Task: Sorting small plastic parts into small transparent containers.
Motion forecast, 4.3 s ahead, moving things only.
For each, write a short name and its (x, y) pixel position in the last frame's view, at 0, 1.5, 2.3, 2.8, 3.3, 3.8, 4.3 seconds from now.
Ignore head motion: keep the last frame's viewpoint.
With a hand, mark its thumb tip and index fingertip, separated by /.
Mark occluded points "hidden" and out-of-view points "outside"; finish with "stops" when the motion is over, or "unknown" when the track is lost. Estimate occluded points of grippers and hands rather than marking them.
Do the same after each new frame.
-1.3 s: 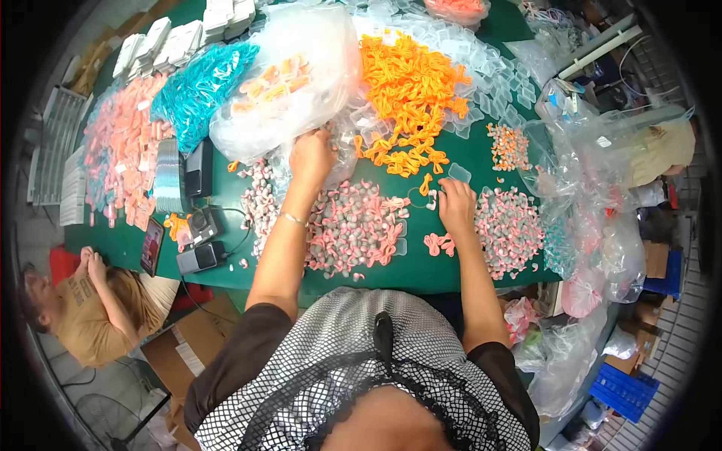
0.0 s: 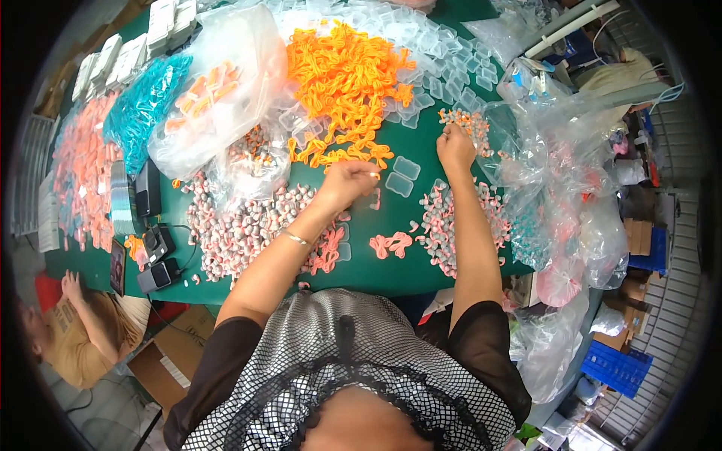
clear hinged plastic case: (403, 177) (401, 184) (400, 174) (401, 181) (383, 178) hidden hidden
clear hinged plastic case: hidden hidden hidden hidden hidden (413, 111) (431, 143)
orange cord bundle: (381, 152) (387, 151) (398, 181) (396, 186) hidden hidden hidden
left hand: (376, 176)/(377, 171) (393, 193)/(395, 176) (391, 192)/(391, 171) (393, 190)/(398, 169) (385, 180)/(374, 175) (201, 104)/(192, 97) (316, 164)/(320, 154)
right hand: (445, 137)/(448, 131) (396, 156)/(398, 149) (410, 176)/(410, 166) (408, 186)/(408, 174) (396, 176)/(395, 164) (414, 121)/(423, 100) (424, 155)/(424, 149)

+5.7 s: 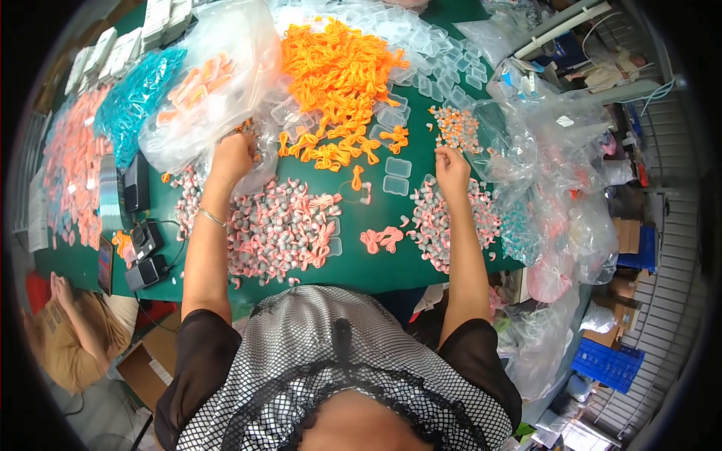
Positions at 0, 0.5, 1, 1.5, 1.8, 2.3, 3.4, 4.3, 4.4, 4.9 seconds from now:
orange cord bundle: (398, 140) (398, 140) (398, 140) (398, 140) (398, 140) (398, 140) (399, 145) (396, 183) stops
small orange and grey earplug: hidden hidden hidden (256, 152) (297, 151) (397, 182) hidden hidden hidden hidden
left hand: (246, 154)/(249, 152) (246, 162)/(247, 161) (249, 142)/(250, 140) (252, 143)/(253, 137) (291, 154)/(292, 150) (392, 182)/(399, 178) (387, 191)/(396, 176) (388, 193)/(394, 176) (388, 192)/(394, 177) (389, 192)/(398, 165)
right hand: (439, 156)/(437, 150) (430, 129)/(429, 124) (433, 164)/(433, 156) (426, 183)/(427, 174) (418, 183)/(418, 176) (406, 189)/(406, 185) (407, 149)/(408, 143) (407, 187)/(407, 182) (407, 188)/(407, 183) (409, 173)/(412, 163)

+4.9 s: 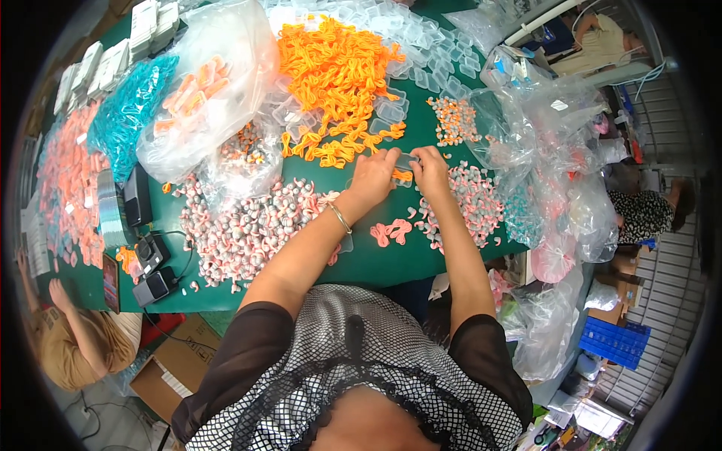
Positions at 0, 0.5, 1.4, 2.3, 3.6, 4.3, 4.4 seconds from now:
clear hinged plastic case: (404, 170) (407, 173) (171, 91) hidden hidden hidden hidden
clear hinged plastic case: hidden hidden (394, 116) (394, 165) stops
left hand: (392, 185)/(400, 157) (401, 178)/(398, 169) (187, 98)/(181, 92) (249, 144)/(252, 138) (252, 147)/(255, 139) (383, 174)/(384, 169) (389, 172)/(391, 168)
right hand: (410, 164)/(412, 154) (409, 180)/(410, 167) (392, 122)/(398, 111) (399, 185)/(400, 177) (438, 131)/(439, 126) (414, 176)/(414, 171) (407, 180)/(408, 174)

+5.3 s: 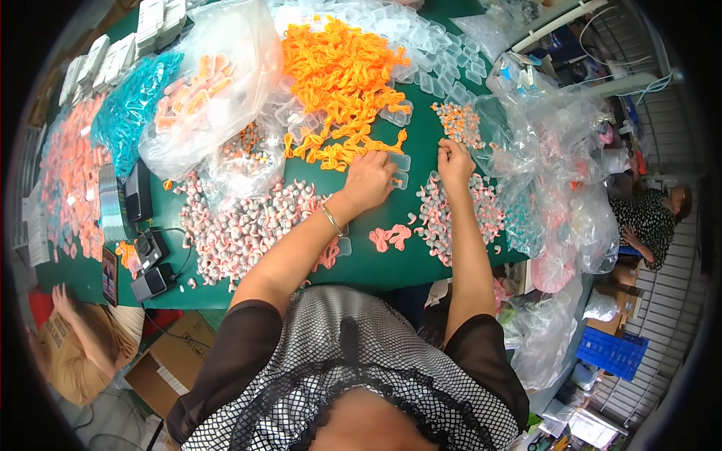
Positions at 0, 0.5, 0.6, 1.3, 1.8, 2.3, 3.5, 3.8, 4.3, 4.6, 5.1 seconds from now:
clear hinged plastic case: (399, 170) (400, 171) (400, 172) (397, 168) (401, 172) (403, 177) (374, 178) (173, 111) hidden hidden hidden
clear hinged plastic case: hidden hidden hidden hidden hidden hidden hidden (395, 117) (415, 119) (404, 169) (404, 172)
orange cord bundle: (400, 140) (404, 139) (409, 145) (395, 177) (398, 178) (399, 180) hidden hidden hidden hidden hidden
left hand: (389, 185)/(396, 168) (389, 190)/(394, 171) (388, 191)/(393, 172) (388, 190)/(394, 166) (390, 186)/(397, 157) (389, 188)/(397, 167) (367, 181)/(368, 173) (182, 97)/(174, 90) (197, 115)/(192, 104) (272, 155)/(275, 145) (263, 153)/(262, 150)
right hand: (440, 149)/(439, 145) (409, 143)/(407, 134) (412, 152)/(411, 142) (403, 178)/(403, 171) (409, 168)/(412, 157) (417, 191)/(416, 177) (387, 181)/(385, 163) (392, 130)/(400, 109) (441, 120)/(439, 113) (412, 155)/(408, 150) (410, 157)/(406, 151)

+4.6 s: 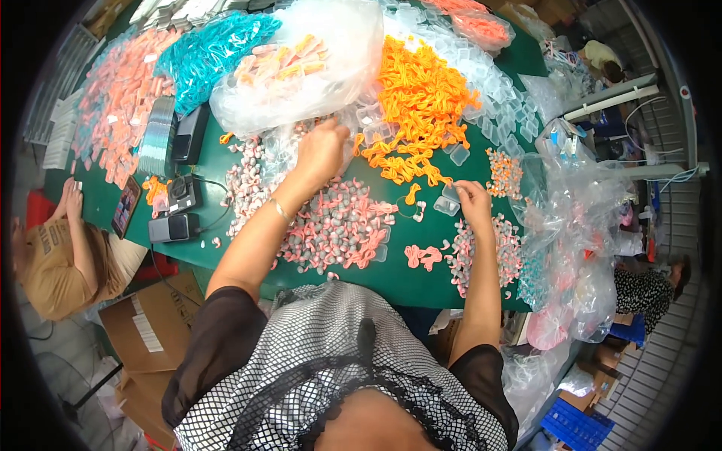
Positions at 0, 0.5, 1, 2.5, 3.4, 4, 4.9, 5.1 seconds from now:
orange cord bundle: hidden hidden (440, 179) (440, 179) (441, 178) (441, 209) (441, 214) hidden
left hand: (340, 147)/(346, 139) (327, 143)/(326, 140) (321, 141)/(322, 139) (439, 214)/(443, 212) (427, 220)/(439, 203) (430, 219)/(442, 197) (430, 217)/(446, 192) (438, 217)/(442, 204)
right hand: (460, 189)/(457, 184) (456, 191)/(455, 185) (480, 184)/(478, 179) (444, 215)/(447, 212) (447, 183)/(451, 176) (447, 212)/(450, 210) (450, 213)/(457, 204) (447, 218)/(451, 206)

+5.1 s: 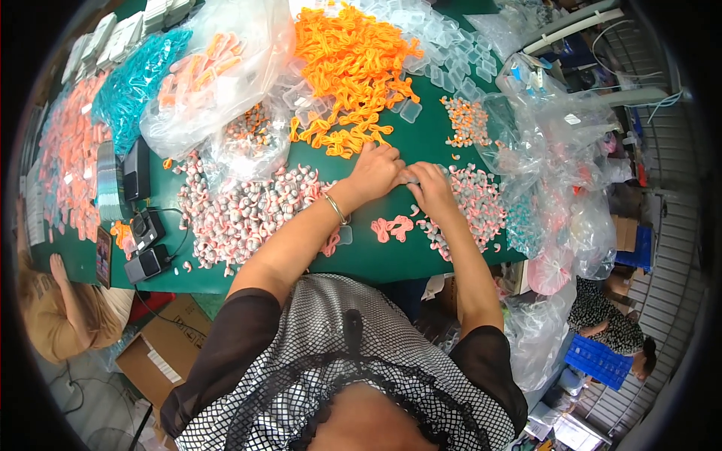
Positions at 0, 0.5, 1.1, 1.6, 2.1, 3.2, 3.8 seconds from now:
clear hinged plastic case: (408, 176) (363, 124) (183, 75) hidden hidden hidden hidden
clear hinged plastic case: (406, 109) (406, 109) (420, 127) (403, 149) stops
small orange and grey earplug: hidden hidden hidden hidden hidden (432, 146) (403, 164)
left hand: (402, 181)/(403, 168) (361, 130)/(352, 126) (188, 80)/(180, 70) (263, 135)/(266, 127) (262, 131)/(261, 129) (353, 147)/(353, 139) (396, 165)/(392, 160)
right hand: (411, 181)/(412, 167) (404, 130)/(410, 115) (420, 138)/(426, 121) (397, 169)/(403, 146) (417, 158)/(422, 143) (433, 148)/(437, 145) (412, 167)/(408, 163)

